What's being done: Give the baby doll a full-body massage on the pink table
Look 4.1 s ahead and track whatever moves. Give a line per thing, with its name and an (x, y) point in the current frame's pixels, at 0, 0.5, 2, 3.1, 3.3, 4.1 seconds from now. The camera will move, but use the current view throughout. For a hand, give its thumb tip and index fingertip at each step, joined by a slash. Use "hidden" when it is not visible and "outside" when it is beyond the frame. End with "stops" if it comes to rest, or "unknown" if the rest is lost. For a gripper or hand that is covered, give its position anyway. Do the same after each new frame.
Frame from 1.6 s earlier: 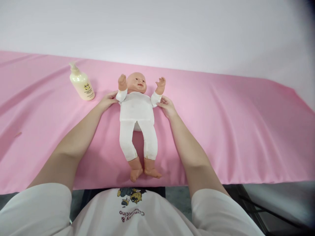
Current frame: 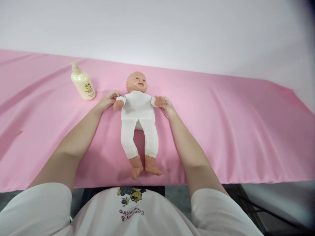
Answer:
left hand: (120, 103)/(117, 98) (122, 98)/(119, 89) (120, 97)/(119, 90) (120, 96)/(118, 87) (120, 98)/(118, 91) (120, 97)/(115, 90)

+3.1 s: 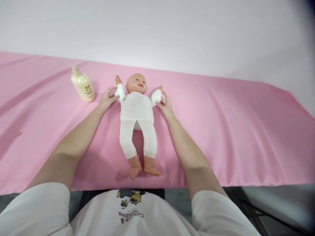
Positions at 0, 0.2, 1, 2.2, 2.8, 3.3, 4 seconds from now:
left hand: (120, 98)/(118, 89) (120, 100)/(118, 93) (120, 98)/(115, 91) (120, 95)/(117, 92) (122, 102)/(121, 96) (121, 96)/(120, 96) (122, 104)/(122, 98)
right hand: (155, 102)/(159, 93) (156, 104)/(159, 99) (156, 101)/(157, 101) (156, 100)/(156, 97) (154, 104)/(156, 99) (154, 99)/(154, 101) (154, 105)/(156, 103)

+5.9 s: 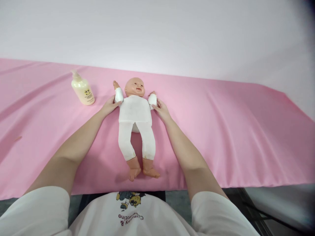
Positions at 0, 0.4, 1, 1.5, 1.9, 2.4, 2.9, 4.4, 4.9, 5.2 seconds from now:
left hand: (122, 102)/(121, 95) (119, 107)/(120, 103) (120, 99)/(115, 90) (120, 105)/(121, 95) (120, 102)/(118, 90) (120, 101)/(115, 90) (123, 102)/(120, 91) (121, 102)/(118, 91) (122, 103)/(120, 97) (120, 100)/(116, 97)

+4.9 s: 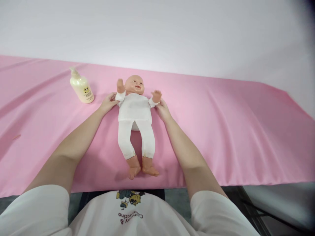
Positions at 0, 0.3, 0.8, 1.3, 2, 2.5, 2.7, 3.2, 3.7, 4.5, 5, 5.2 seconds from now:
left hand: (121, 102)/(120, 96) (119, 98)/(116, 95) (122, 103)/(120, 98) (117, 98)/(113, 92) (96, 84)/(102, 90) (102, 85)/(104, 87) (102, 85)/(106, 88) (107, 88)/(99, 83) (115, 90)/(112, 86) (116, 95)/(114, 88) (127, 105)/(132, 101) (126, 103)/(128, 96)
right hand: (152, 103)/(151, 98) (152, 101)/(150, 101) (151, 106)/(153, 104) (157, 102)/(159, 98) (168, 100)/(175, 97) (160, 116)/(173, 106) (157, 127)/(170, 118) (148, 153)/(143, 146) (161, 131)/(146, 122) (163, 155)/(142, 141) (149, 126)/(142, 126) (149, 134)/(138, 133)

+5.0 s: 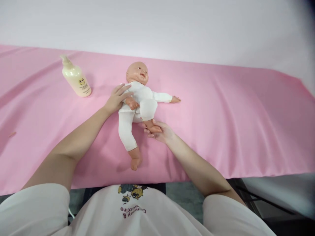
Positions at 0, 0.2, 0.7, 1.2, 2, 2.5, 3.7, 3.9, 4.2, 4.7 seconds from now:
left hand: (126, 98)/(132, 94) (126, 97)/(127, 88) (116, 87)/(109, 79) (126, 97)/(128, 89) (123, 94)/(117, 89) (126, 97)/(126, 89) (125, 96)/(126, 86) (128, 101)/(132, 93) (122, 93)/(122, 86) (122, 93)/(122, 84)
right hand: (151, 121)/(143, 121) (151, 130)/(139, 128) (158, 161)/(146, 157) (174, 139)/(155, 137) (155, 158)/(147, 155) (174, 127)/(156, 132) (171, 123)/(153, 128) (156, 113)/(147, 121) (168, 140)/(147, 139) unknown

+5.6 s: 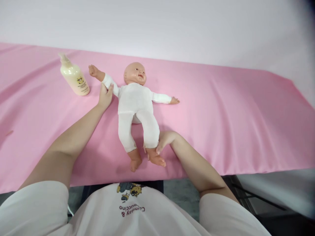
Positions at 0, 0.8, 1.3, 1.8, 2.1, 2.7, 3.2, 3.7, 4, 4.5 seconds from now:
left hand: (111, 85)/(112, 79) (126, 98)/(129, 90) (110, 84)/(110, 80) (127, 98)/(131, 93) (120, 90)/(119, 85) (114, 86)/(113, 84) (123, 93)/(122, 86) (94, 78)/(102, 76) (118, 89)/(120, 91) (119, 92)/(123, 91)
right hand: (162, 157)/(146, 152) (162, 124)/(144, 127) (175, 156)/(149, 154) (158, 114)/(149, 117) (170, 122)/(152, 125) (184, 135)/(157, 135) (168, 117)/(154, 123) (164, 148)/(148, 145) (165, 121)/(151, 127) (165, 119)/(148, 123)

